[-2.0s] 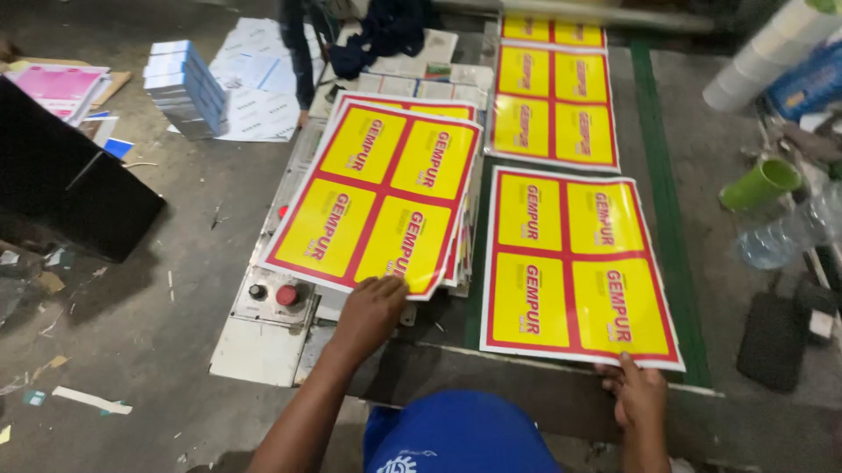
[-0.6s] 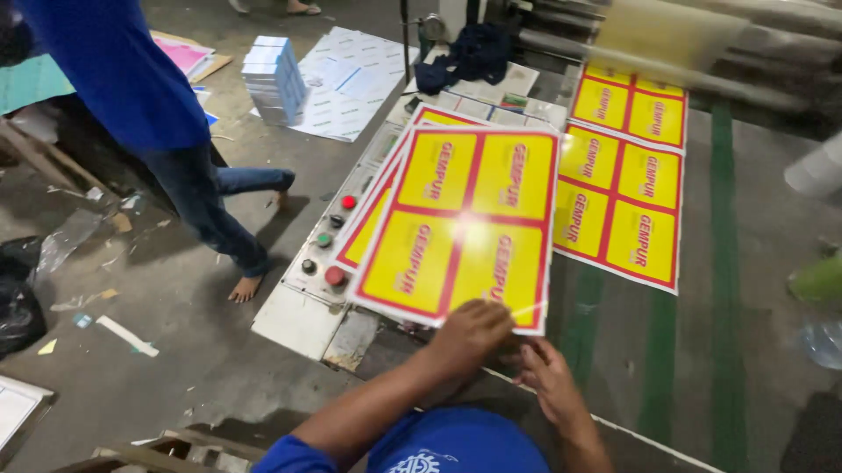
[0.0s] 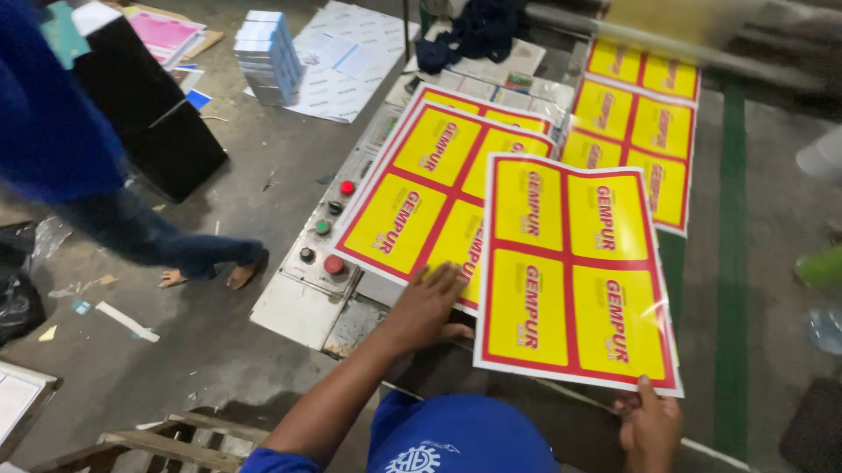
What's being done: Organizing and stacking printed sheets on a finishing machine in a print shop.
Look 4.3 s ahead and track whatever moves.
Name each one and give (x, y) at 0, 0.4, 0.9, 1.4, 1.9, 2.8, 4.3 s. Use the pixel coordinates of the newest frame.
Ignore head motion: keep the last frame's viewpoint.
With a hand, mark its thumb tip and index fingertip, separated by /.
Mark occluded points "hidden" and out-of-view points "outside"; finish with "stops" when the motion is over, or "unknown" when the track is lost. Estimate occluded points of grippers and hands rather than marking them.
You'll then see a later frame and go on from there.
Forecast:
yellow and red GEMPUR sheet: (568, 260) (611, 282) (615, 231) (652, 174) stops
yellow and red GEMPUR sheet: (450, 192) (448, 193) (449, 196) (459, 208) (513, 245) (601, 262) (632, 157)
yellow and red GEMPUR sheet: hidden (491, 112) (491, 112) (491, 112) (491, 112) (461, 174) (598, 294)
left hand: (468, 325)/(464, 281) (431, 300)/(438, 283) (433, 300)/(440, 285) (451, 313)/(457, 295) (499, 339)/(501, 318) (434, 281)/(443, 266) (456, 297)/(447, 259)
right hand: (643, 377)/(644, 371) (663, 406)/(665, 397) (649, 322)/(647, 316) (567, 346)/(560, 336) (574, 357)/(574, 351) (634, 363)/(632, 358) (659, 414)/(655, 410)

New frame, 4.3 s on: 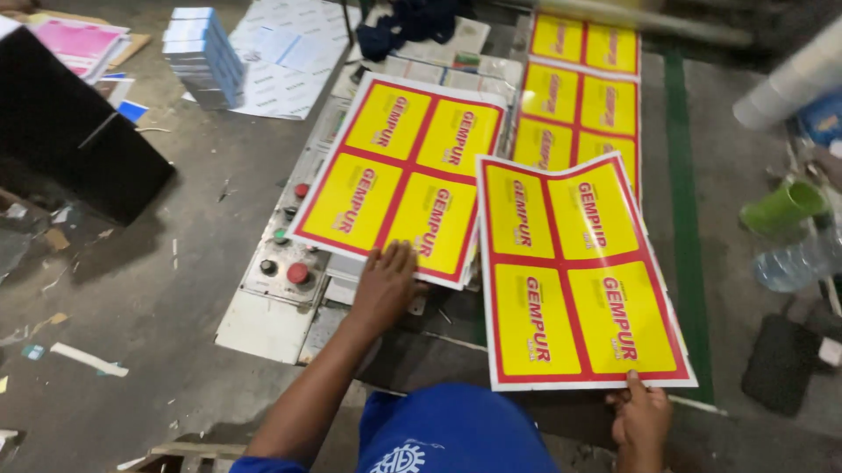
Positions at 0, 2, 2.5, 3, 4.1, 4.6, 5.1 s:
yellow and red GEMPUR sheet: (407, 167) (358, 287) (415, 296) (475, 304) (667, 83) stops
yellow and red GEMPUR sheet: hidden (374, 181) (405, 180) (403, 167) (437, 152) (480, 202) (594, 243)
yellow and red GEMPUR sheet: hidden hidden hidden hidden (471, 222) (471, 222) (430, 160)
left hand: (425, 289)/(411, 251) (460, 258)/(458, 236) (443, 247)/(440, 241) (432, 242)/(439, 234) (405, 235)/(403, 227) (502, 324)/(501, 304) (419, 274)/(420, 254)

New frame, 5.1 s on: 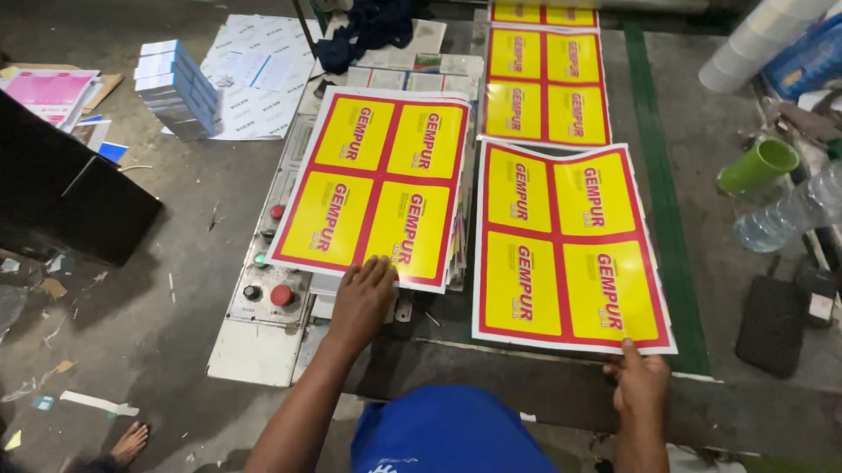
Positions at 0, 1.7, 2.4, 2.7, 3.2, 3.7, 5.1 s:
yellow and red GEMPUR sheet: (556, 239) (569, 39) (569, 39) (569, 39) (569, 39) (569, 39) hidden
yellow and red GEMPUR sheet: (380, 179) hidden (561, 234) (563, 191) (580, 138) stops
yellow and red GEMPUR sheet: hidden (290, 238) (406, 177) (408, 172) (450, 190) (513, 229) (575, 160)
yellow and red GEMPUR sheet: hidden hidden hidden hidden (364, 109) (364, 109) (393, 179)
left hand: (392, 289)/(391, 269) (427, 297)/(418, 285) (387, 290)/(392, 273) (388, 278)/(393, 260) (433, 304)/(436, 290) (464, 320)/(461, 298) (384, 270)/(384, 262)

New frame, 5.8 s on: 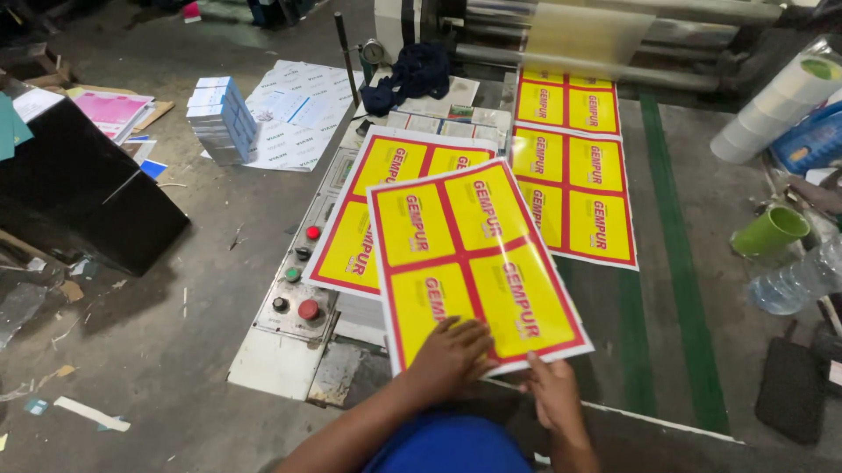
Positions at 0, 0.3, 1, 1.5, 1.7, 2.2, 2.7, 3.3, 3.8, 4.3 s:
yellow and red GEMPUR sheet: (464, 258) (537, 283) (562, 284) (563, 239) (561, 216) (506, 137) stops
yellow and red GEMPUR sheet: (368, 204) (414, 214) (417, 218) (415, 216) (413, 214) (418, 210) (434, 233) (540, 282) (540, 221) (508, 137)
yellow and red GEMPUR sheet: hidden hidden hidden hidden hidden (389, 151) (389, 151) (408, 206) (408, 208) (421, 217)
left hand: (486, 363)/(487, 340) (435, 322)/(423, 291) (404, 314)/(405, 303) (405, 310)/(405, 303) (400, 308)/(401, 301) (462, 349)/(463, 334) (441, 322)/(441, 306) (393, 302)/(394, 295) (391, 293)/(391, 283) (422, 317)/(421, 303)
right hand: (531, 355)/(527, 353) (602, 392)/(601, 388) (607, 387)/(604, 384) (593, 322)/(590, 317) (591, 295)/(584, 291) (497, 357)/(489, 347) (574, 364)/(571, 356) (636, 410)/(634, 407) (618, 320)/(616, 316) (549, 340)/(545, 331)

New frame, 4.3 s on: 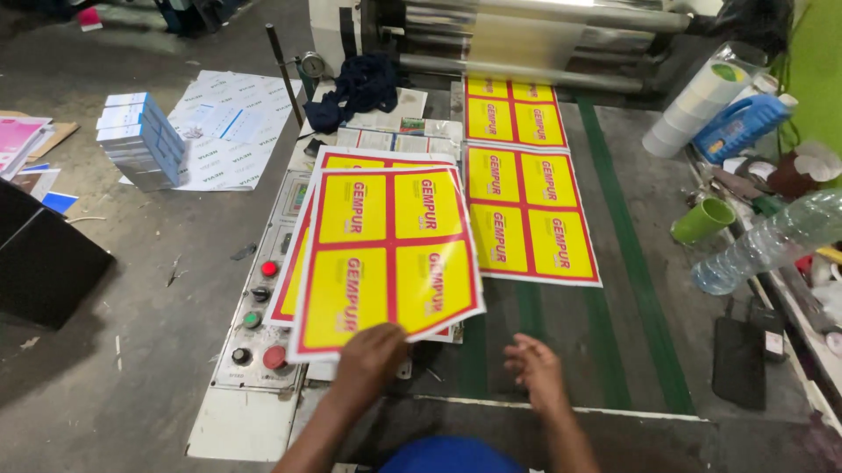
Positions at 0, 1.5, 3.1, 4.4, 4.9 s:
yellow and red GEMPUR sheet: (391, 244) (530, 260) (500, 114) stops
yellow and red GEMPUR sheet: (362, 162) (376, 253) hidden (496, 233) (496, 233)
yellow and red GEMPUR sheet: hidden hidden (338, 284) (326, 373) hidden
yellow and red GEMPUR sheet: hidden hidden hidden (317, 228) (371, 234)
left hand: (401, 346)/(399, 332) (375, 353)/(376, 336) (377, 355)/(382, 336) (468, 392)/(466, 379) (396, 344)/(382, 310)
right hand: (524, 343)/(518, 334) (570, 338)/(565, 335) unknown

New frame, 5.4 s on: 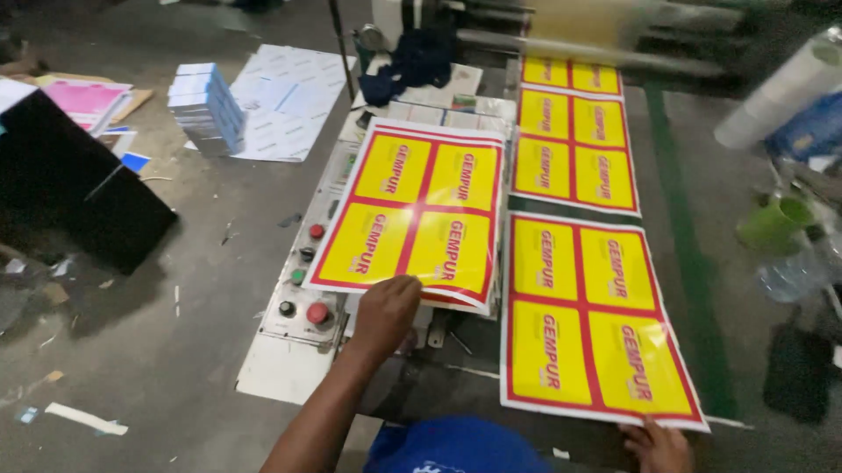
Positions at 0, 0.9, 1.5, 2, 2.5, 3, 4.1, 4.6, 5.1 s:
yellow and red GEMPUR sheet: (420, 208) (463, 249) (541, 290) (592, 317) (585, 272) (594, 159) stops
yellow and red GEMPUR sheet: hidden (370, 200) (422, 203) (424, 203) (424, 210) (438, 229) (599, 327) (579, 296) (575, 238)
yellow and red GEMPUR sheet: hidden hidden hidden hidden hidden (351, 218) (424, 211) stops
left hand: (416, 307)/(418, 293) (492, 369)/(494, 356) (450, 312)/(432, 275) (423, 300)/(425, 296) (420, 299)/(419, 297) (463, 337)/(466, 323) (417, 296)/(418, 293) (419, 311)/(420, 308) (405, 279)/(405, 271)

